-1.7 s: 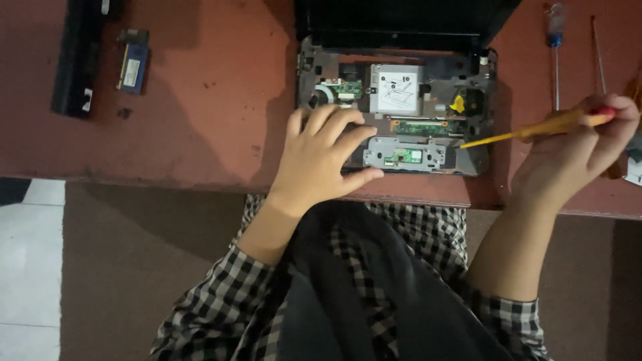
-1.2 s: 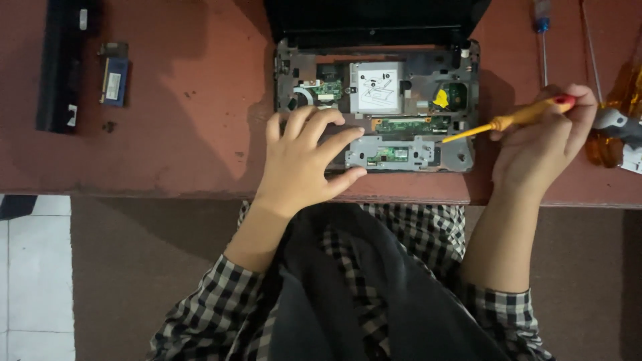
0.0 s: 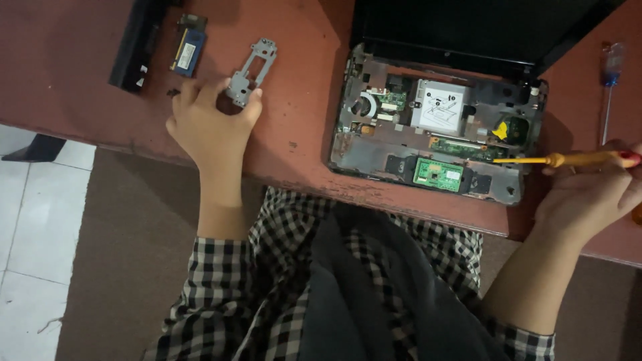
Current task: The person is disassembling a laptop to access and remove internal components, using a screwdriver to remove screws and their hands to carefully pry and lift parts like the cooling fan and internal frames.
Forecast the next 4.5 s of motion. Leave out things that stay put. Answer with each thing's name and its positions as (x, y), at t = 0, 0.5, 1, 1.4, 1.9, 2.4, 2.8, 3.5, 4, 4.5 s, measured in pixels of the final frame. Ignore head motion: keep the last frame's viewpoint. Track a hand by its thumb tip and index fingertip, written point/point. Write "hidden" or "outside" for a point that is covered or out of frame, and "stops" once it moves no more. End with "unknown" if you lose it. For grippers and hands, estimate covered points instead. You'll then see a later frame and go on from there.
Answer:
yellow screwdriver with red cap: (564, 159) (564, 159) (562, 161) (561, 159) (562, 160) (561, 159) (561, 159) (566, 159) (550, 139) (498, 138)
small silver metal bracket: (252, 72) (255, 72) (254, 66) (251, 61) (254, 60) (248, 56) (229, 52) (225, 46) (231, 52) (231, 52)
left hand: (254, 95)/(229, 86) (267, 97)/(231, 87) (263, 90)/(235, 83) (259, 84)/(238, 65) (257, 86)/(253, 71) (252, 80)/(237, 68) (235, 75)/(213, 60) (260, 72)/(233, 57) (392, 193)/(392, 116) (385, 185)/(365, 152)
right hand: (608, 160)/(626, 149) (609, 162)/(620, 154) (610, 164)/(623, 151) (609, 169)/(625, 149) (608, 168)/(617, 154) (608, 167)/(627, 149) (610, 161)/(623, 150) (619, 163)/(635, 151) (566, 163)/(589, 179) (495, 173)/(467, 162)

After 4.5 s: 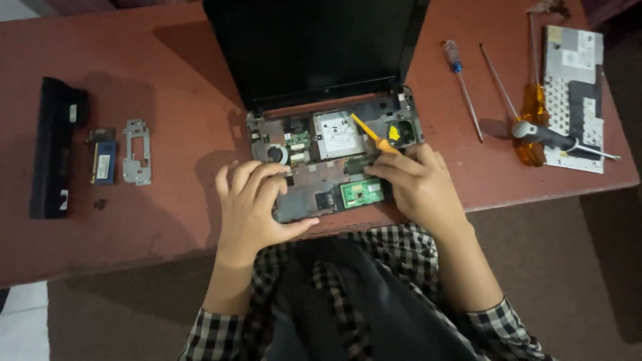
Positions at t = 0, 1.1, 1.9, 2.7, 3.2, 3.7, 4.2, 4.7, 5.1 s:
yellow screwdriver with red cap: (382, 144) (385, 149) (385, 149) (385, 149) (385, 149) (385, 149) (385, 149) (380, 144) (502, 122)
black and grey handled screwdriver: (562, 141) (562, 141) (445, 99) stops
pair of amber handled screwdrivers: (528, 108) (528, 108) (528, 108) (588, 209) (551, 253) hidden hidden hidden hidden
left hand: (314, 215)/(283, 193) (316, 216)/(286, 186) (317, 214)/(291, 179) (319, 214)/(292, 176) (323, 210)/(297, 176) (312, 216)/(292, 180) (309, 222)/(298, 178) (309, 215)/(283, 193) (303, 221)/(268, 208)
right hand: (396, 171)/(371, 171) (495, 140)/(525, 100) (473, 155)/(439, 133) (591, 171)/(589, 182) (491, 237)/(539, 249) (429, 203)/(431, 200) (386, 185)/(398, 169) (384, 169)/(374, 157) (471, 142)/(465, 136)

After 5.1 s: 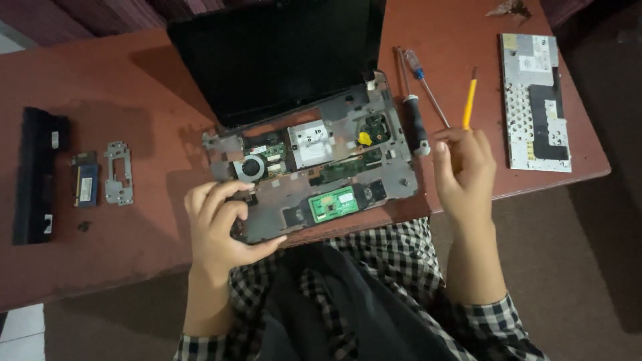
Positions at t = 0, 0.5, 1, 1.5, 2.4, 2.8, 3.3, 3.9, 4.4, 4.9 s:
yellow screwdriver with red cap: (466, 122) (461, 124) hidden hidden (577, 204) (544, 167) (568, 158) (599, 146) (537, 121) (545, 123)
laptop inner frame with green touchpad board: (315, 169) (309, 166) (293, 163) (312, 152) (522, 154) (536, 97) (531, 91) (522, 88) (518, 87) (510, 84)
black and grey handled screwdriver: (411, 103) (427, 106) hidden hidden hidden hidden hidden hidden hidden hidden
left hand: (282, 231)/(245, 220) (286, 226)/(246, 212) (287, 219)/(253, 207) (288, 223)/(252, 208) (356, 235)/(343, 199) (277, 202)/(257, 175) (279, 201)/(261, 173) stops
right hand: (442, 144)/(435, 138) (431, 146)/(451, 140) (595, 186)/(609, 182) (607, 245)/(627, 251) (636, 183)/(591, 165) (610, 141)/(597, 148) (583, 141)/(577, 152) (560, 152)/(563, 141) (468, 147)/(511, 123) (466, 144)/(516, 131)

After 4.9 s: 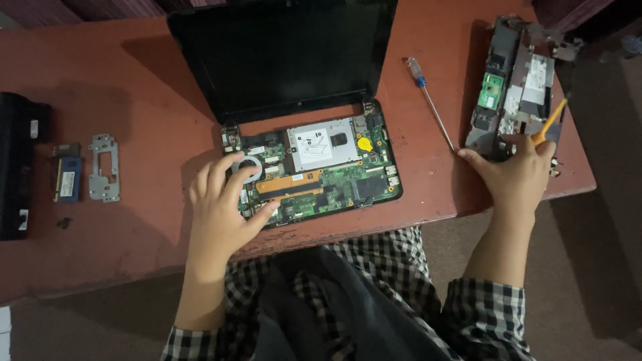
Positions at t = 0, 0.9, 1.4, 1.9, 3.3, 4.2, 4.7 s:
yellow screwdriver with red cap: (541, 135) hidden hidden hidden (442, 140) (436, 140) (436, 141)
laptop inner frame with green touchpad board: (518, 95) (462, 105) (451, 108) (444, 110) stops
left hand: (275, 203)/(259, 174) (273, 197)/(251, 172) (276, 205)/(253, 170) (241, 199)/(252, 195) (243, 203)/(249, 204) (266, 196)/(258, 188) (244, 196)/(252, 207)
right hand: (463, 152)/(511, 141) (498, 137)/(518, 136) unknown

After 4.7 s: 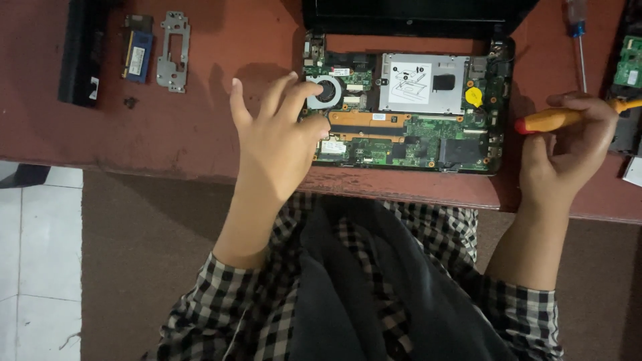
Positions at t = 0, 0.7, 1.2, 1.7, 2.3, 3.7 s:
left hand: (311, 124)/(317, 139) (324, 121)/(325, 129) (320, 115)/(320, 123) (309, 116)/(315, 120) (305, 112)/(316, 118) (317, 109)/(318, 116)
right hand: (546, 134)/(565, 108) (544, 134)/(565, 109) (545, 134)/(563, 109) (544, 133)/(561, 109) (546, 134)/(566, 109) (636, 142)/(610, 157)

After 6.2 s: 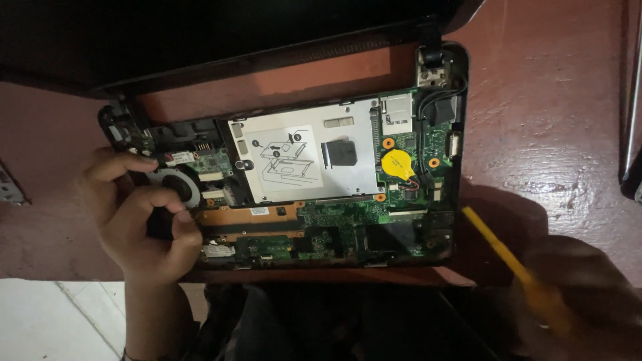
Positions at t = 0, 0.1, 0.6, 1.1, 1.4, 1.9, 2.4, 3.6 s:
yellow screwdriver with red cap: (528, 281) (521, 278) (524, 281) (559, 278) (606, 274) outside outside outside
small silver cooling fan: (175, 188) (176, 187) (176, 187) (174, 186) (178, 183) (169, 162) (178, 167) (175, 197)
left hand: (182, 208)/(178, 213) (181, 209)/(179, 213) (184, 207)/(180, 212) (176, 204)/(178, 211) (176, 211)/(179, 211) (177, 195)/(170, 202) (186, 186)/(182, 198) (183, 225)/(190, 227)
right hand: (508, 280)/(517, 294) (502, 309)/(516, 332) (511, 303)/(551, 332) (572, 247)/(592, 278) (625, 256)/outside outside outside outside/(638, 205)

